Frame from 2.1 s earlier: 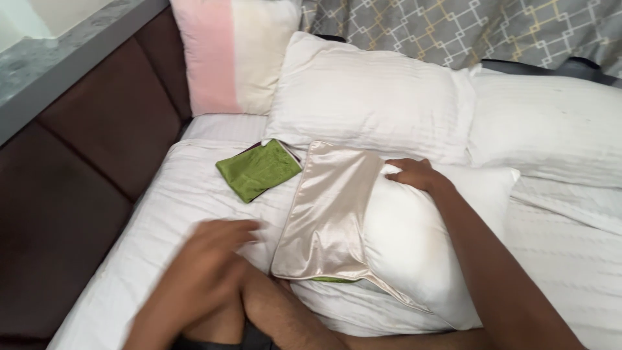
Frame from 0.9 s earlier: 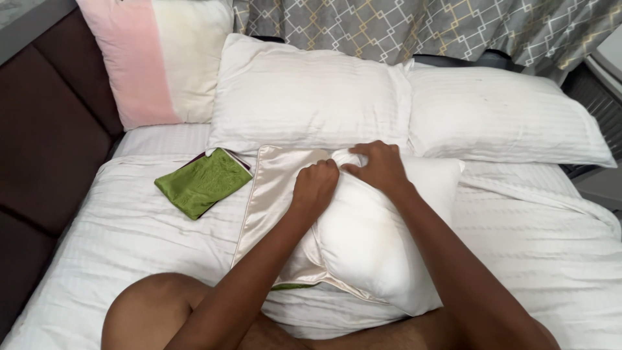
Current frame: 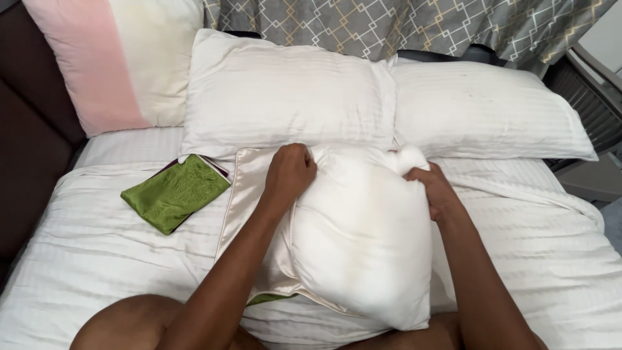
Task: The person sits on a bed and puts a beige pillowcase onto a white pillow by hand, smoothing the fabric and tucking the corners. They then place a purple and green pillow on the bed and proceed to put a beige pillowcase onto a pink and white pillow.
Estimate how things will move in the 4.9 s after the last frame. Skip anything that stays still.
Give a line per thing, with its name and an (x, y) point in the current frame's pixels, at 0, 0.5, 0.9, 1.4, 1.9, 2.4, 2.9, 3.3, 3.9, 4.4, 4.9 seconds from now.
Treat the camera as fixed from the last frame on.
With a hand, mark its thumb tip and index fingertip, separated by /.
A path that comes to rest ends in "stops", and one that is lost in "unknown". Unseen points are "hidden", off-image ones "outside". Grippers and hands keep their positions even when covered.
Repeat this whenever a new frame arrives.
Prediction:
small white pillow insert: (358, 228) (352, 233) (353, 238) (356, 243) (356, 243) (350, 247) (359, 247) (372, 266) (370, 264) (369, 261) (370, 259)
beige satin pillowcase: (259, 224) (253, 225) (258, 226) (258, 229) (264, 229) (254, 230) (275, 208) (314, 187) (317, 189) (321, 183) (325, 183)
left hand: (310, 163)/(305, 165) (305, 172)/(303, 166) (308, 184)/(302, 182) (296, 173)/(296, 169) (306, 175)/(301, 174) (318, 185)/(312, 179) (313, 182)/(312, 161) (328, 212)/(285, 193) (319, 222)/(281, 213) (309, 216)/(316, 205) (305, 225)/(312, 218)
right hand: (406, 178)/(393, 164) (389, 165)/(413, 132) (319, 174)/(331, 165) (321, 186)/(322, 160) (332, 202)/(310, 190) (317, 205)/(318, 202) (345, 163)/(346, 168) (383, 187)/(389, 193) (393, 186)/(397, 187) (386, 184)/(397, 195) (372, 195)/(390, 186)

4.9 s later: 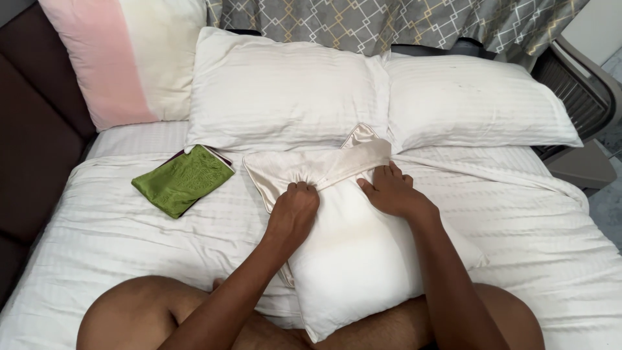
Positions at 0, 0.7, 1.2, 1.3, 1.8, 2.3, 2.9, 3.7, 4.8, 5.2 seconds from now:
small white pillow insert: (362, 241) (365, 237) (368, 215) (367, 213) (373, 208) (364, 212) (351, 223) (344, 224) (344, 232) (328, 235)
beige satin pillowcase: (316, 167) (313, 168) (316, 158) (316, 158) (313, 158) (309, 163) (312, 168) (322, 154) (327, 162) (326, 165)
left hand: (298, 208)/(304, 202) (284, 230)/(279, 221) (286, 192)/(285, 186) (285, 194)/(284, 189) (295, 204)/(293, 200) (294, 199)/(282, 186) (310, 199)/(306, 192) (305, 181)/(309, 163) (383, 172)/(378, 174) (380, 193)/(378, 197)
right hand: (362, 181)/(380, 173) (330, 193)/(346, 187) (301, 214)/(316, 174) (298, 211)/(314, 174) (321, 183)/(334, 158) (296, 215)/(306, 185) (374, 186)/(375, 169) (373, 175)/(370, 169) (367, 187)/(371, 179) (350, 201)/(356, 188)

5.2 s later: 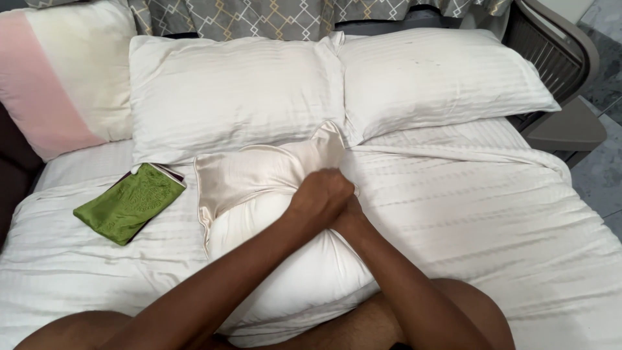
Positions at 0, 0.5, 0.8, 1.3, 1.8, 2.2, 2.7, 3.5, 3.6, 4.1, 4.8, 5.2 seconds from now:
small white pillow insert: (290, 243) (290, 244) (289, 243) (286, 242) (291, 243) (285, 238) (298, 215) (307, 211) (300, 215) (321, 199) (309, 206) (305, 210)
beige satin pillowcase: (267, 172) (266, 173) (266, 171) (267, 176) (269, 176) (274, 172) (285, 146) (279, 153) (282, 157) (269, 157) (253, 165) (254, 165)
left hand: (330, 194)/(328, 198) (306, 192)/(307, 180) (306, 181)/(304, 172) (310, 203)/(312, 204) (279, 215)/(284, 208) (220, 210)/(201, 205) (224, 190)/(222, 180) (249, 201)/(243, 190) (248, 200)/(248, 198) (254, 200)/(252, 210) (215, 206)/(210, 179) (237, 210)/(232, 196)
right hand: (308, 204)/(315, 189) (315, 193)/(324, 206) (315, 190)/(323, 196) (326, 186)/(334, 182) (336, 180)/(340, 172) (332, 182)/(340, 170) (357, 166)/(361, 166) (277, 197)/(296, 160) (243, 259)/(252, 185) (277, 207)/(280, 164) (261, 241)/(252, 192) (254, 262)/(247, 210)

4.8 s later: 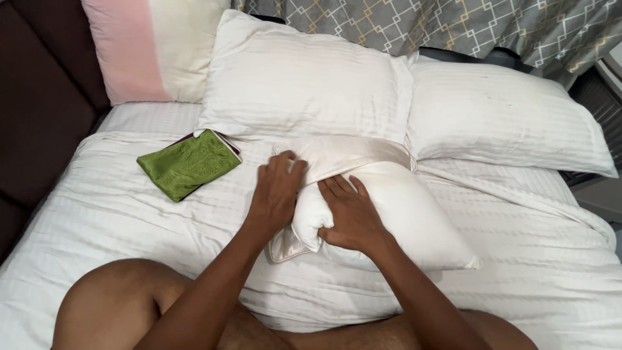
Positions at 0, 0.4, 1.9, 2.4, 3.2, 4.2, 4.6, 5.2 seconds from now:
small white pillow insert: (377, 210) (372, 213) (368, 221) (373, 221) (312, 202) (298, 210) (294, 208) (321, 205)
beige satin pillowcase: (338, 157) (337, 157) (343, 162) (357, 160) (341, 144) (349, 161) (347, 158) (339, 161)
left hand: (290, 186)/(295, 160) (308, 195)/(308, 181) (333, 198)/(324, 194) (362, 164)/(372, 153) (381, 179)/(378, 179) (368, 214)/(372, 213) (357, 211)/(362, 208) (390, 143)/(386, 145)
right hand: (322, 231)/(323, 182) (311, 250)/(313, 198) (417, 187)/(423, 192) (402, 199)/(414, 175) (334, 200)/(335, 181) (327, 215)/(333, 197) (330, 220)/(333, 213) (347, 206)/(347, 197)

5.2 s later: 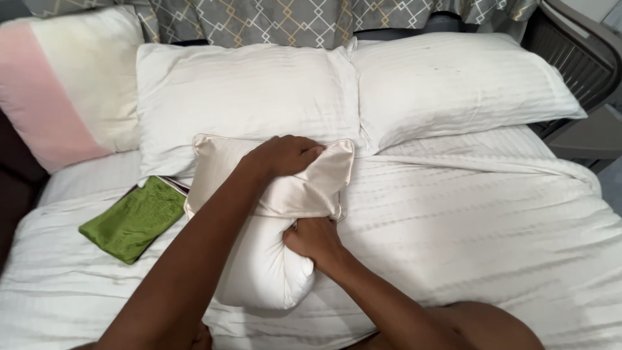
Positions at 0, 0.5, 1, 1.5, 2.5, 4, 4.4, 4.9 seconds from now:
small white pillow insert: (264, 235) (258, 237) (243, 235) (249, 239) (259, 239) (259, 239) (259, 239) (269, 225)
beige satin pillowcase: (272, 183) (259, 175) (259, 175) (259, 175) (259, 175) (259, 175) (259, 175) (263, 157)
left hand: (317, 152)/(318, 153) (288, 244)/(284, 188) (274, 266)/(265, 194) (295, 270)/(267, 198) (252, 210)/(252, 189) (202, 207)/(207, 211) (168, 228)/(170, 230) (197, 237)/(212, 217)
right hand: (291, 230)/(292, 218) (297, 228)/(297, 225) (291, 230)/(297, 225) (293, 227)/(301, 207) (282, 208)/(284, 196) (287, 204)/(284, 199) (306, 200)/(316, 186) (337, 180)/(344, 194)

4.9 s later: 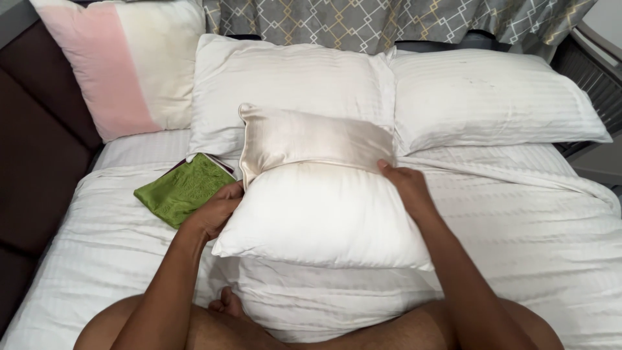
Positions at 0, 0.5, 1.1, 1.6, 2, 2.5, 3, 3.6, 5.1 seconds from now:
small white pillow insert: (319, 196) (350, 180) (346, 195) (344, 201) (344, 187) (343, 186) (345, 186) (340, 184) (350, 193)
beige satin pillowcase: (316, 139) (335, 131) (339, 146) (330, 151) (318, 141) (315, 139) (320, 139) (315, 137) (316, 149)
left hand: (255, 199)/(265, 186) (274, 203)/(282, 186) (245, 246)/(251, 231) (275, 206)/(277, 197) (268, 208)/(268, 201) (290, 213)/(290, 209) (296, 222)/(299, 209) (305, 217)/(299, 198) (282, 218)/(286, 215)
right hand: (381, 164)/(382, 180) (429, 174)/(416, 168) (415, 194)/(411, 194) (304, 242)/(304, 185) (319, 203)/(299, 167) (321, 203)/(302, 165) (330, 203)/(302, 161) (332, 196)/(295, 174) (322, 227)/(301, 220)

